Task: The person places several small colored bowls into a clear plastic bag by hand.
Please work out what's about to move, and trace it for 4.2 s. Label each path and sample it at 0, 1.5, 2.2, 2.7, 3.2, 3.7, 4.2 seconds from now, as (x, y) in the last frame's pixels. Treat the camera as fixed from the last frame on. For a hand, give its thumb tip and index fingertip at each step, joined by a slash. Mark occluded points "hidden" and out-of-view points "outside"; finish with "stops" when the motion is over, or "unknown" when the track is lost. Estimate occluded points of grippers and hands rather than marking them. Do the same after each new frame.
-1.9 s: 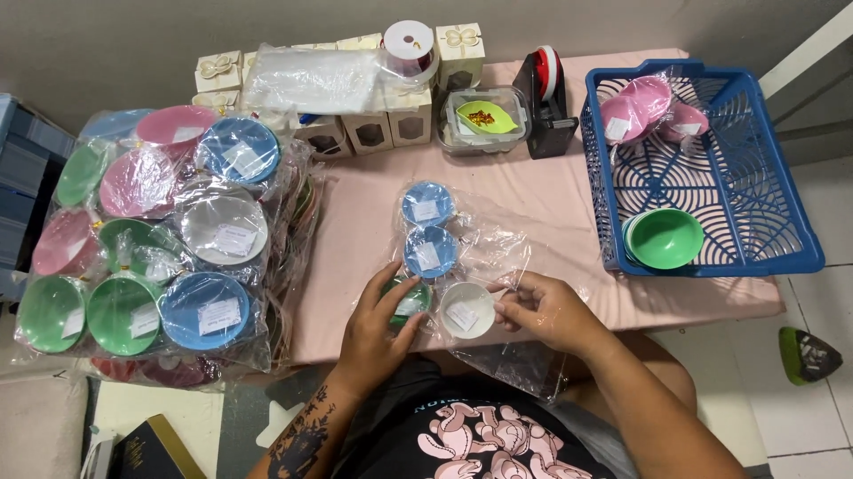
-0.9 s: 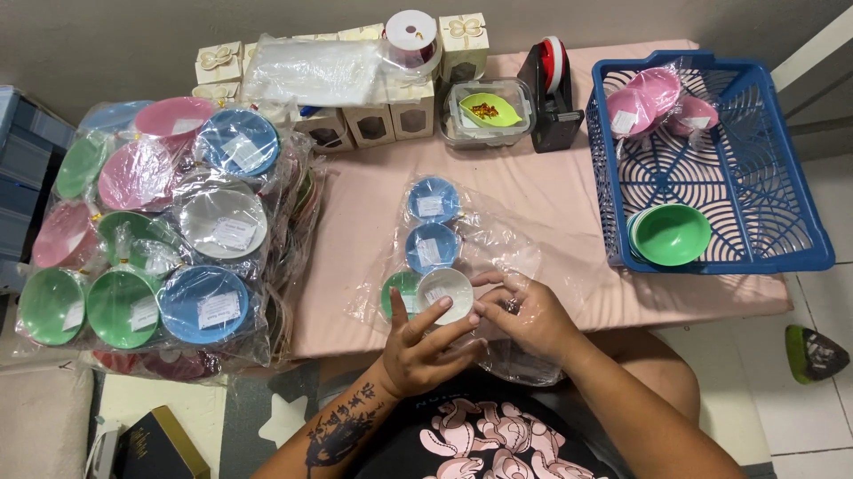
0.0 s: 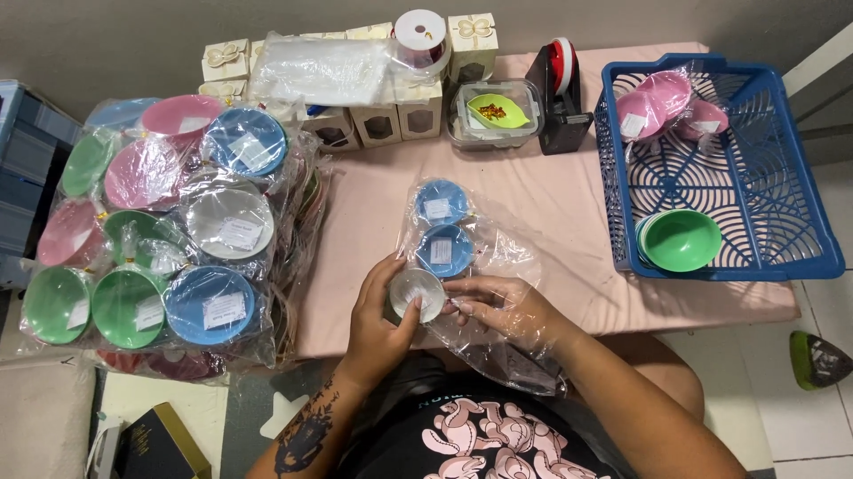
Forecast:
left hand: (417, 300)/(405, 260) (434, 251)/(429, 204) (437, 257)/(442, 208) (437, 255)/(441, 208) (431, 262)/(440, 211) (436, 261)/(445, 217) (442, 256)/(441, 212)
right hand: (462, 306)/(447, 282) (467, 272)/(444, 242) (462, 314)/(455, 291) (447, 306)/(440, 295) (477, 277)/(473, 257) (452, 250)/(445, 234) (466, 255)/(468, 225)

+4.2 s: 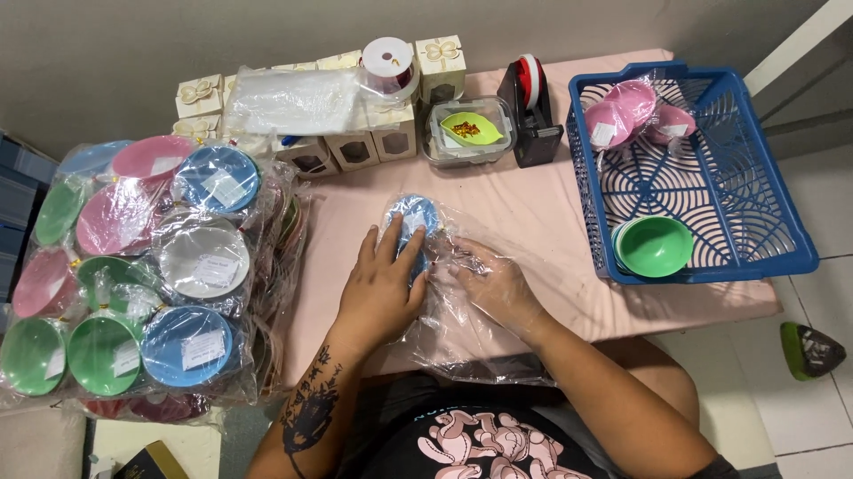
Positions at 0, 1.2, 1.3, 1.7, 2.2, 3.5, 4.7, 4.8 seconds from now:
small wrapped pink bowl: (672, 125) (672, 119) (668, 118) (708, 99) (610, 320) (473, 251) (460, 264) (456, 265)
right hand: (450, 272)/(450, 242) (660, 143)/(673, 125) (660, 144)/(666, 126) (740, 122)/(729, 109) (654, 335)/(648, 323) (489, 277)/(501, 289) (477, 291)/(485, 276) (474, 290)/(482, 273)

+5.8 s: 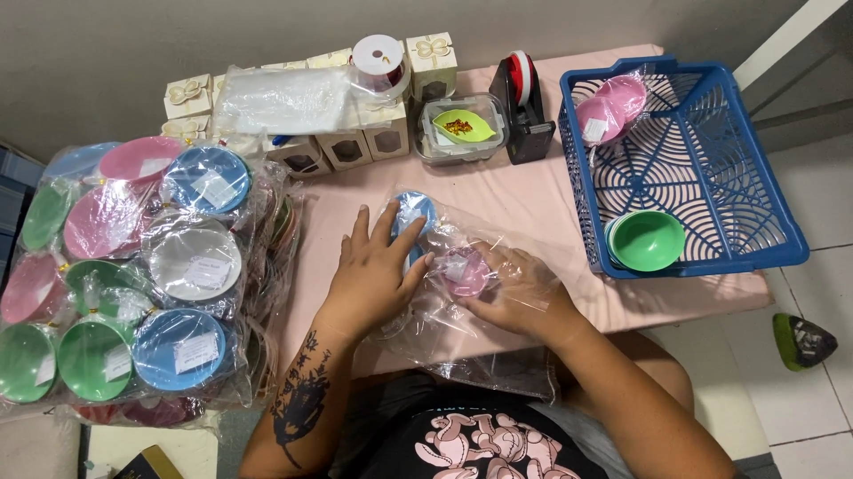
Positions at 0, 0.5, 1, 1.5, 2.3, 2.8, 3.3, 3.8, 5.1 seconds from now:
small wrapped pink bowl: (464, 273) (453, 259) (451, 252) (458, 242) stops
small wrapped pink bowl: (598, 121) (598, 121) (598, 121) (598, 121) (598, 121) (598, 121) (608, 119) (628, 251) (444, 308)
left hand: (430, 259)/(421, 222) (428, 241)/(419, 198) (426, 239)/(419, 200) (426, 244)/(426, 203) (424, 246)/(440, 210) stops
right hand: (467, 306)/(473, 242) (450, 289)/(465, 236) (454, 279)/(453, 239) (462, 266)/(452, 251) (581, 323)/(563, 297) (614, 162)/(592, 144) (618, 157)/(618, 144) (671, 276)/(690, 266) (466, 321)/(465, 316)

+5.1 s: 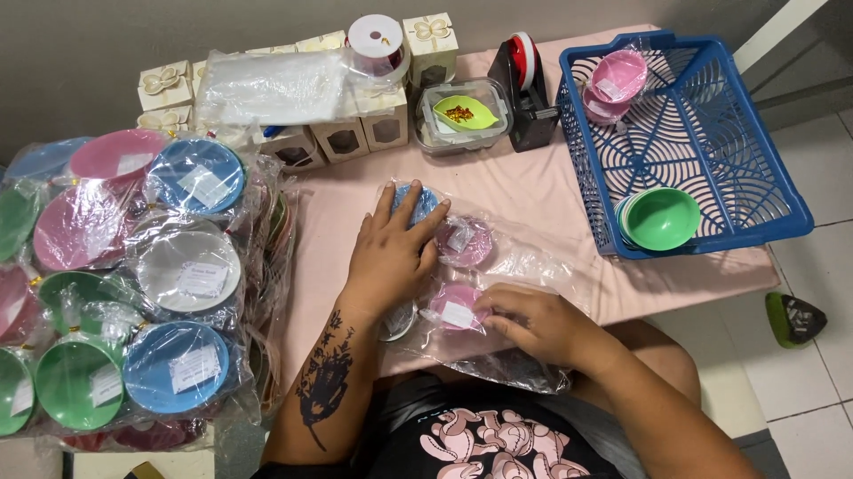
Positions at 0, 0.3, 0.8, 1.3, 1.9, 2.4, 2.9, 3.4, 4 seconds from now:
small wrapped pink bowl: (458, 307) (461, 280) (457, 279) (457, 284) (466, 285) (468, 286) (462, 282) stops
left hand: (430, 242)/(446, 205) (430, 242)/(446, 205) (448, 258)/(450, 209) (449, 258)/(449, 207) (452, 259)/(457, 218) (448, 255)/(452, 214) (449, 257)/(454, 215) (449, 257)/(452, 215) (451, 249)/(450, 210)
right hand: (483, 321)/(480, 315) (485, 302)/(486, 294) (484, 276)/(470, 262) (476, 270)/(472, 248) (480, 251)/(471, 241) (488, 309)/(490, 269) (472, 290)/(463, 283) (470, 290)/(457, 276) (578, 304)/(551, 276)

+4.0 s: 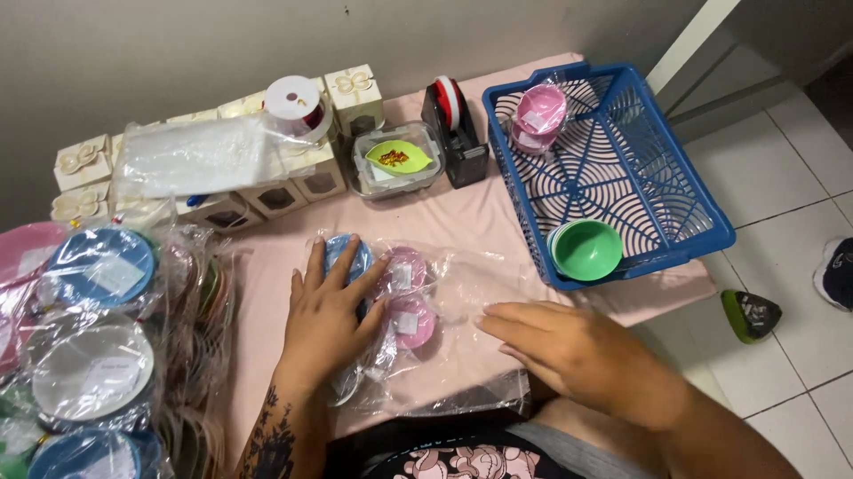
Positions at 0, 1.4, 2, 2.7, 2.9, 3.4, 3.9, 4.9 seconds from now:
small wrapped pink bowl: (540, 108) (549, 336) (479, 300) (473, 301) (478, 307) (453, 383) (430, 379) (405, 376)
clear plastic bag: (429, 330) (429, 330) (429, 330) (429, 330) (429, 330) (413, 334) (410, 338) (405, 336)
left hand: (389, 299)/(386, 257) (387, 302)/(385, 261) (389, 314)/(382, 267) (399, 419)/(384, 330) (397, 407)/(381, 327) (404, 417)/(392, 339) (453, 434)/(447, 439) (475, 435)/(467, 423)
right hand: (510, 346)/(480, 322) (561, 318)/(568, 316) (464, 339)/(478, 288) (465, 321)/(482, 291) (482, 343)/(472, 296) (475, 410)/(443, 384) (449, 408)/(421, 383) (444, 384)/(413, 360)

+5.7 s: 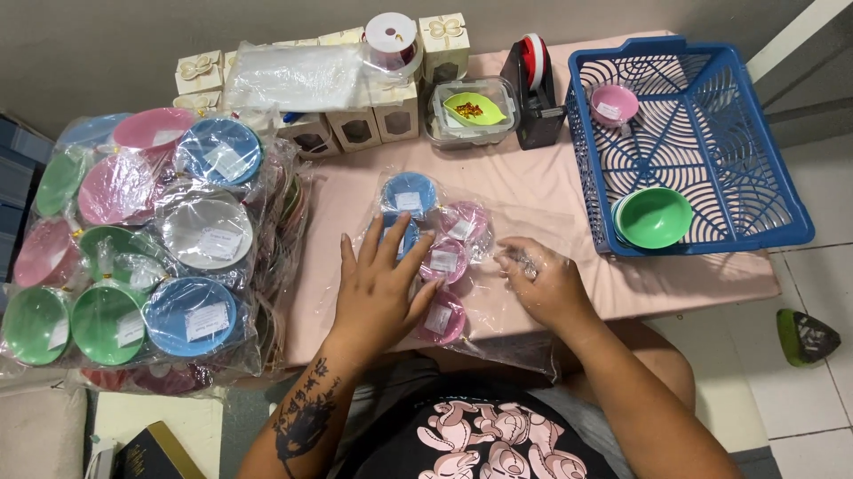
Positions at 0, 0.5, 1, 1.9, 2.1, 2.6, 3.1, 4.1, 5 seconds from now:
small wrapped pink bowl: (613, 105) (613, 105) (613, 105) (613, 105) (616, 102) (623, 103) (623, 103) (544, 285) (500, 232)
left hand: (438, 282)/(431, 236) (455, 247)/(444, 199) (447, 247)/(452, 205) (436, 245)/(435, 197) (433, 246)/(434, 198) (435, 246)/(434, 197) (430, 248)/(433, 198) (435, 248)/(436, 206) (453, 247)/(458, 200)
right hand: (503, 270)/(500, 247) (471, 235)/(484, 209) (510, 267)/(522, 246) (652, 127)/(645, 107) (612, 136)/(616, 113) (611, 141)/(610, 123) (622, 143)/(621, 127) (579, 306)/(564, 288) (517, 257)/(514, 247)

